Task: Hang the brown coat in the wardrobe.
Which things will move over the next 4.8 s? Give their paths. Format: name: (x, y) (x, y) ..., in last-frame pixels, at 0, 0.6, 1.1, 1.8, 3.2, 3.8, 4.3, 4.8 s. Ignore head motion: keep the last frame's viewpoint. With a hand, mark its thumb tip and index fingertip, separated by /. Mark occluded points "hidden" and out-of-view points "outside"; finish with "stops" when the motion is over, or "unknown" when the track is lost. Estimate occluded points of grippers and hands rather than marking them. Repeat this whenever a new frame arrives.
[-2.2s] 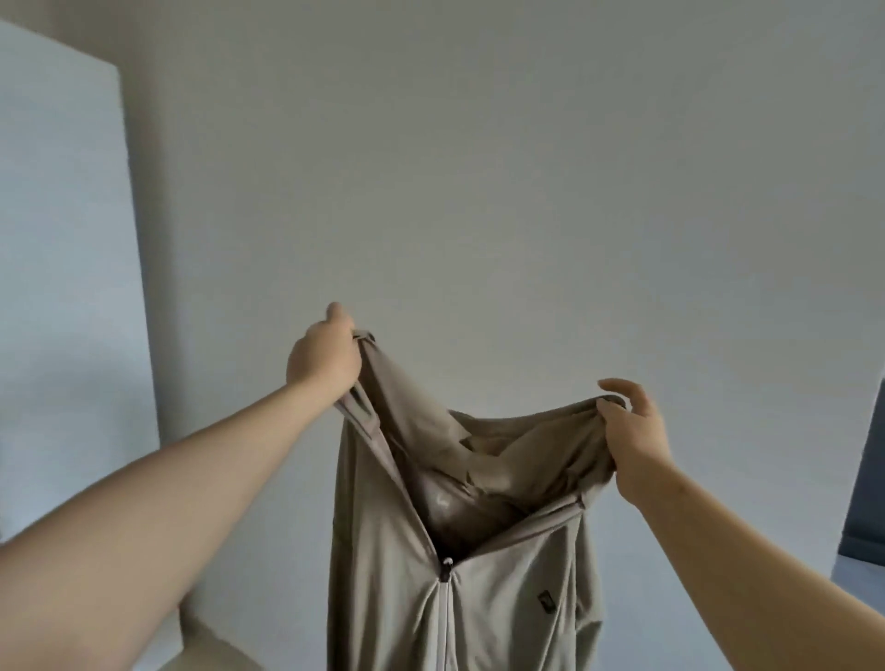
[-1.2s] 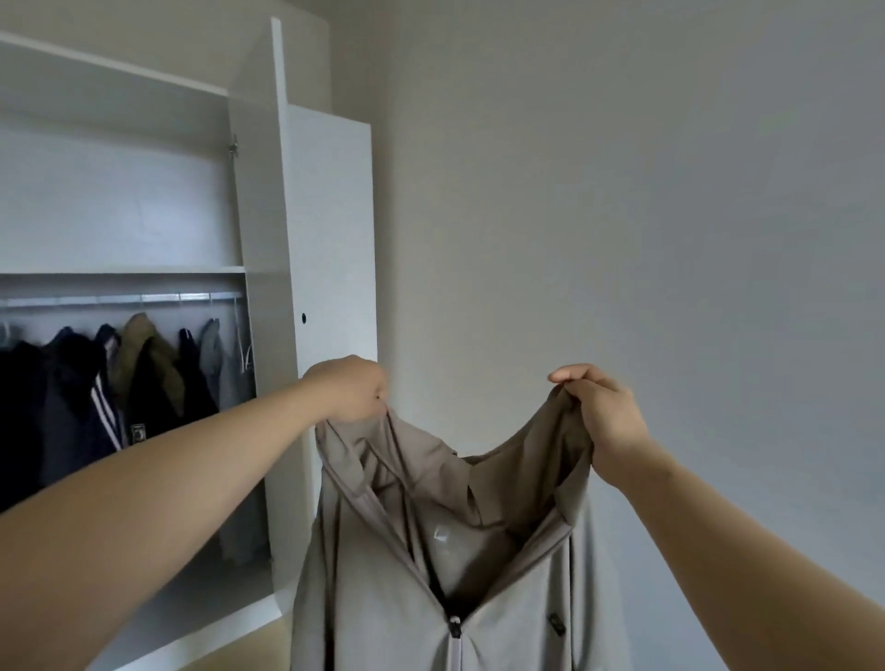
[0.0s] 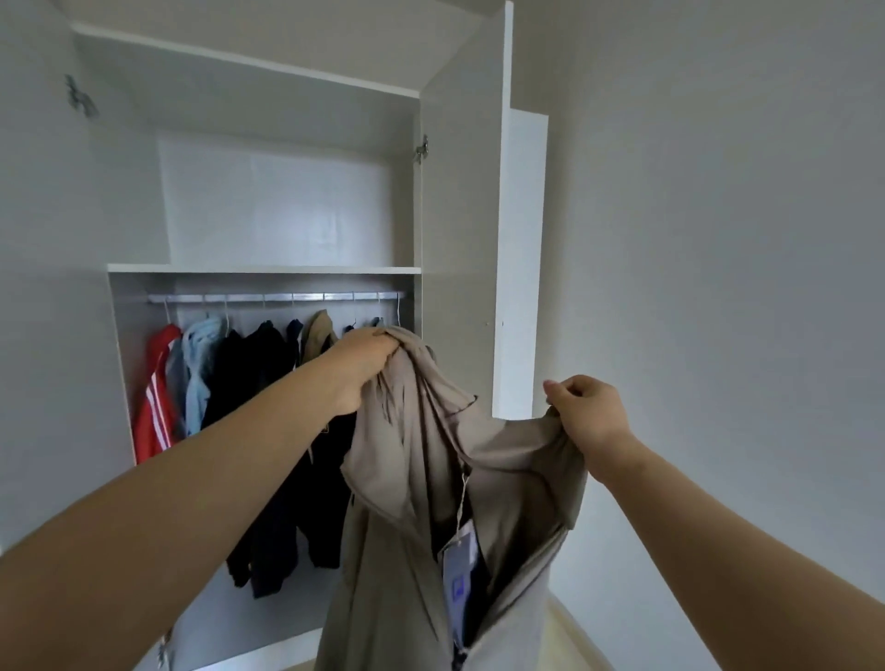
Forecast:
brown zip-up coat: (442, 526) (426, 422) (384, 423) (324, 381) (346, 358) (333, 377) (339, 421) (356, 463)
white wire hanger: (400, 318) (400, 318) (400, 318) (400, 318) (388, 317) (380, 335) (390, 373) (393, 421)
left hand: (400, 343)/(410, 345) (399, 312)/(395, 318) (316, 343)/(310, 343) (299, 330)/(308, 335) (331, 320)/(336, 321) (331, 334)/(336, 335) (343, 363)/(351, 370) (347, 403)/(355, 409)
right hand: (547, 378)/(544, 401) (453, 339)/(468, 351) (400, 334)/(400, 343) (344, 330)/(343, 338) (385, 327)/(392, 333) (386, 345)/(382, 347) (394, 395)/(395, 397) (418, 417)/(418, 425)

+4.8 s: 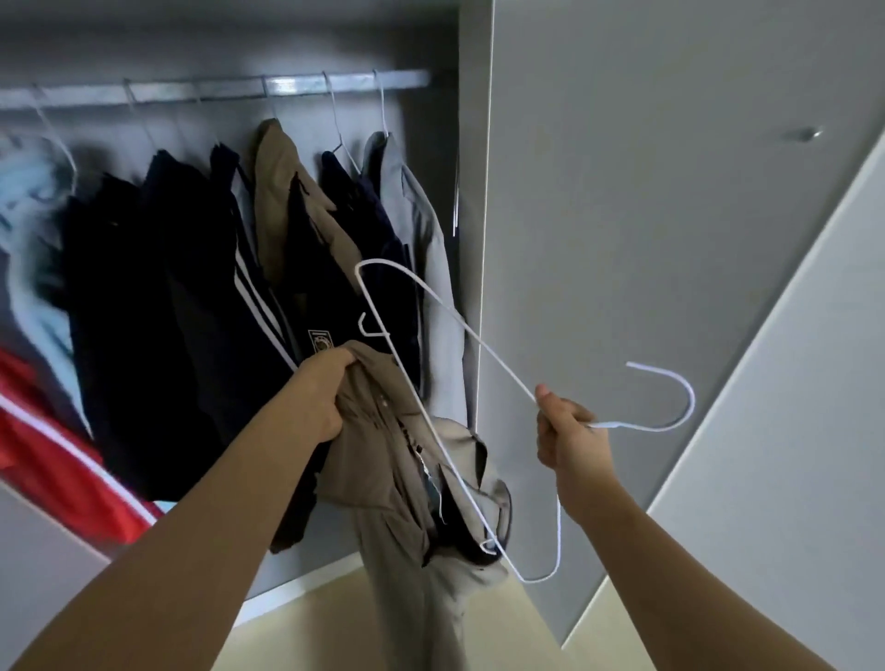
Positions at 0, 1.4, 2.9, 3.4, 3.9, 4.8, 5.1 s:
brown zip-up coat: (408, 498) (344, 618) (289, 528) (258, 508) (258, 498) (310, 469) (306, 449)
white wire hanger: (491, 422) (424, 509) (353, 295) (239, 301) (234, 307) (243, 271) (278, 229)
left hand: (363, 356)/(382, 367) (361, 429)/(386, 421) (218, 260)/(230, 276) (72, 263)/(107, 243) (78, 274)/(106, 246) (195, 278)/(196, 277) (188, 243)/(184, 219)
right hand: (535, 388)/(555, 432) (420, 447)/(433, 490) (486, 460)/(465, 457) (517, 355)/(504, 351) (500, 332)/(485, 323) (335, 389)/(317, 380) (504, 277)/(532, 211)

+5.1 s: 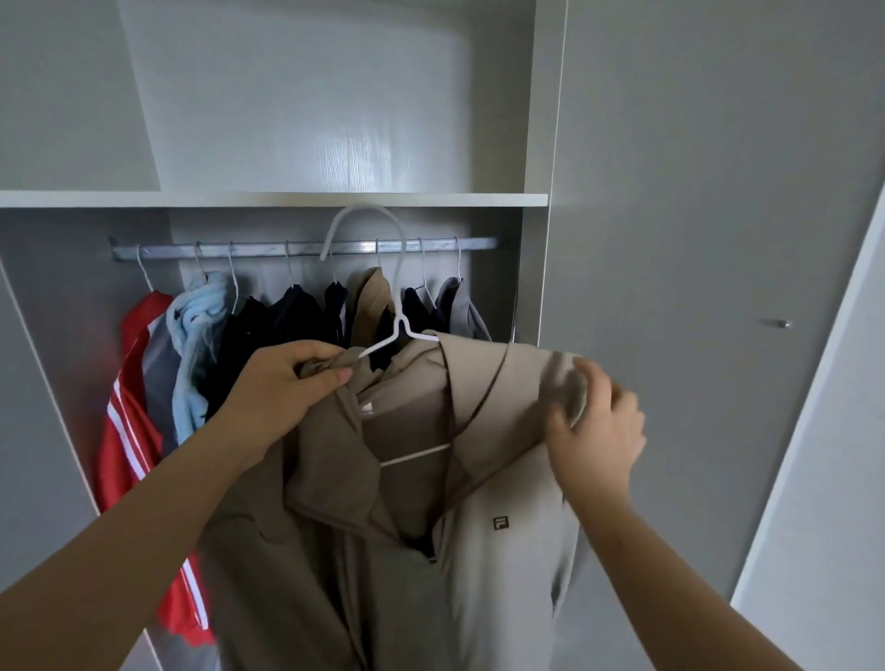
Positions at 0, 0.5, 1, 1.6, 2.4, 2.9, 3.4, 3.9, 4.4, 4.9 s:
brown zip-up coat: (401, 519) (412, 523) (451, 524) (465, 529) (437, 539) (475, 554) (551, 558) (576, 521) (547, 491) (517, 460)
white wire hanger: (404, 360) (425, 405) (482, 385) (499, 391) (470, 408) (522, 432) (594, 433) (564, 394) (529, 369) (493, 340)
left hand: (352, 365)/(360, 353) (361, 297)/(371, 273) (338, 405)/(333, 361) (295, 390)/(304, 393) (396, 382)/(400, 395) (474, 427)/(459, 426) (440, 395)/(466, 402) (464, 357)/(480, 360) (491, 345)/(500, 325) (443, 316)/(450, 314)
right hand: (554, 404)/(575, 358) (510, 430)/(518, 448) (555, 437)/(553, 447) (570, 439)/(560, 444) (547, 437)/(544, 449) (507, 388)/(529, 425) (568, 430)/(562, 449) (547, 396)/(539, 405) (511, 366)/(507, 373) (480, 344)/(470, 346)

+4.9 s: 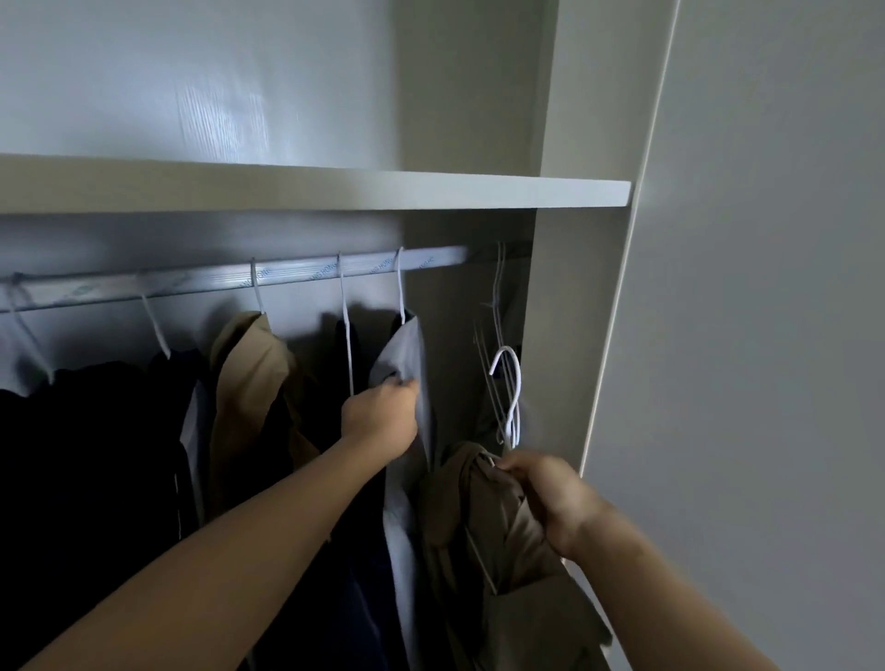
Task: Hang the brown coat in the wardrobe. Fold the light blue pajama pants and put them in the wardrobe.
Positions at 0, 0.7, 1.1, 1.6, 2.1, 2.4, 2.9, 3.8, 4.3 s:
brown zip-up coat: (509, 567) (485, 456) (474, 434) (467, 440) (485, 492) (478, 552) (478, 552) (478, 552) hidden
white wire hanger: (509, 450) (456, 316) (445, 301) (442, 317) (449, 321) (454, 325) (454, 325) hidden hidden
left hand: (403, 399)/(411, 390) (403, 356)/(402, 342) (402, 359)/(409, 340) (422, 359)/(421, 336) (407, 375)/(415, 369) (413, 501)/(421, 503) outside unknown
right hand: (495, 471)/(484, 488) (446, 325)/(439, 331) (436, 313)/(433, 315) (445, 327)/(445, 324) (445, 359)/(449, 348) (465, 493)/(457, 476) outside unknown

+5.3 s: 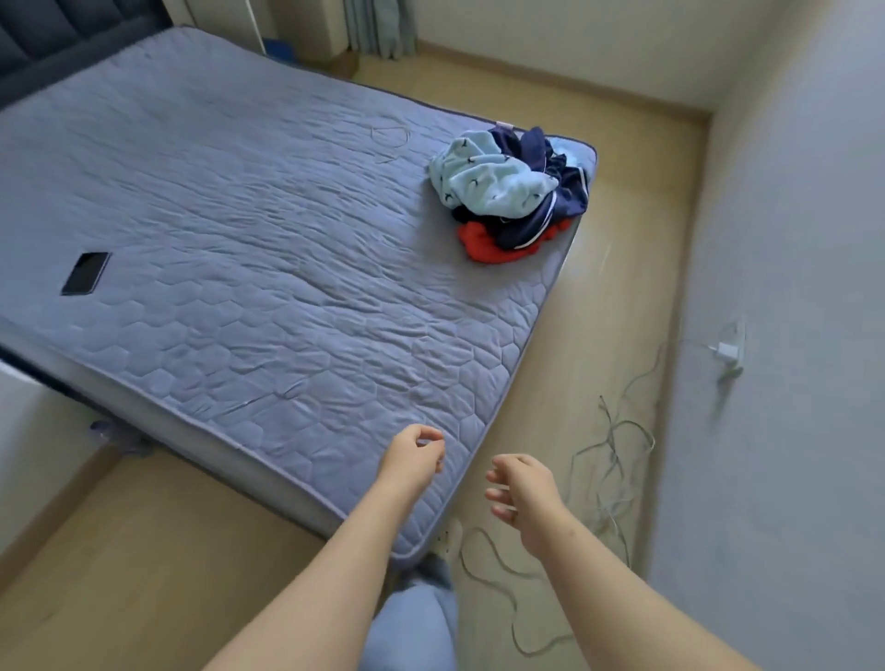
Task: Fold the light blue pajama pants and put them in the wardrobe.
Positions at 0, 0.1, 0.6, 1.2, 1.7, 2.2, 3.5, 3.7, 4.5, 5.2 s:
light blue pajama pants: (487, 177) (487, 177) (487, 177) (487, 177) (487, 177) (484, 180) (478, 194) (467, 168) outside outside
left hand: (433, 443)/(444, 440) (441, 395)/(452, 390) (558, 247)/(568, 243) (577, 165)/(585, 160) (537, 141)/(544, 134) (541, 176)/(534, 163) (473, 168)/(479, 170) (457, 109)/(461, 114) outside outside
right hand: (494, 467)/(492, 466) (507, 413)/(504, 410) (604, 262)/(605, 255) (619, 171)/(619, 165) (576, 141)/(577, 138) (555, 163)/(554, 158) (522, 166)/(524, 161) (493, 106)/(497, 114) outside outside

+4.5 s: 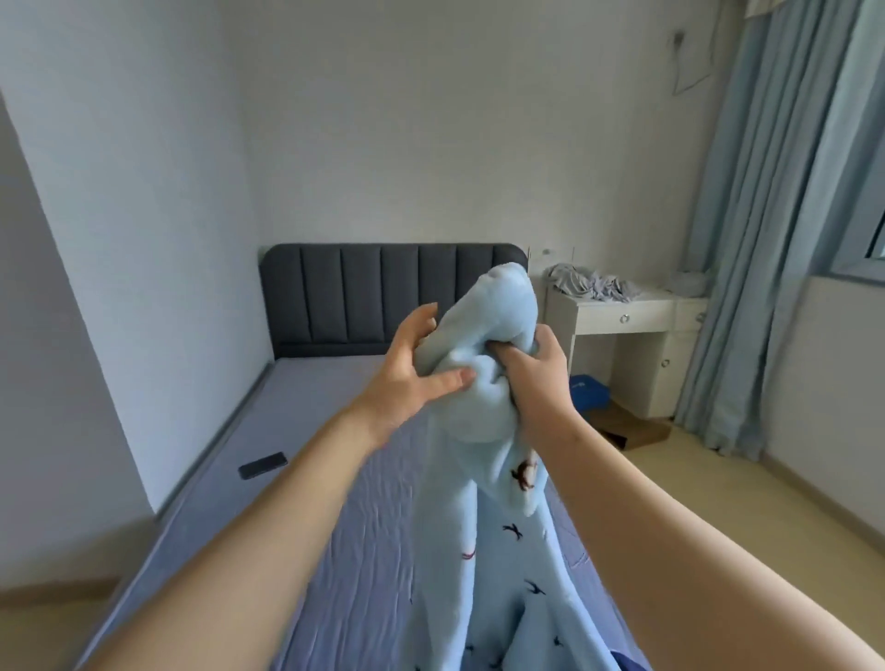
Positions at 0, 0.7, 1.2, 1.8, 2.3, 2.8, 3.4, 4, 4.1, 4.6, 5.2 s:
light blue pajama pants: (491, 477) (461, 428) (477, 416) (435, 409) (445, 424) (453, 466) (434, 463) (418, 386) (414, 367) (394, 305) (413, 350)
left hand: (480, 375)/(450, 307) (465, 283)/(470, 304) (484, 321)/(496, 328) (393, 276)/(406, 296) (450, 254)/(482, 279) (460, 352)/(447, 333) (419, 338)/(426, 326) (446, 253)/(426, 230) (435, 253)/(422, 217) (298, 204)/(283, 209) (237, 213)/(235, 192)
right hand: (489, 341)/(504, 343) (464, 354)/(484, 340) (506, 329)/(493, 338) (455, 272)/(473, 254) (466, 246)/(451, 249) (472, 303)/(489, 284) (448, 334)/(463, 315) (441, 170)/(440, 180) (438, 120)/(434, 127) (508, 14)/(509, 19) (563, 182)/(567, 181)

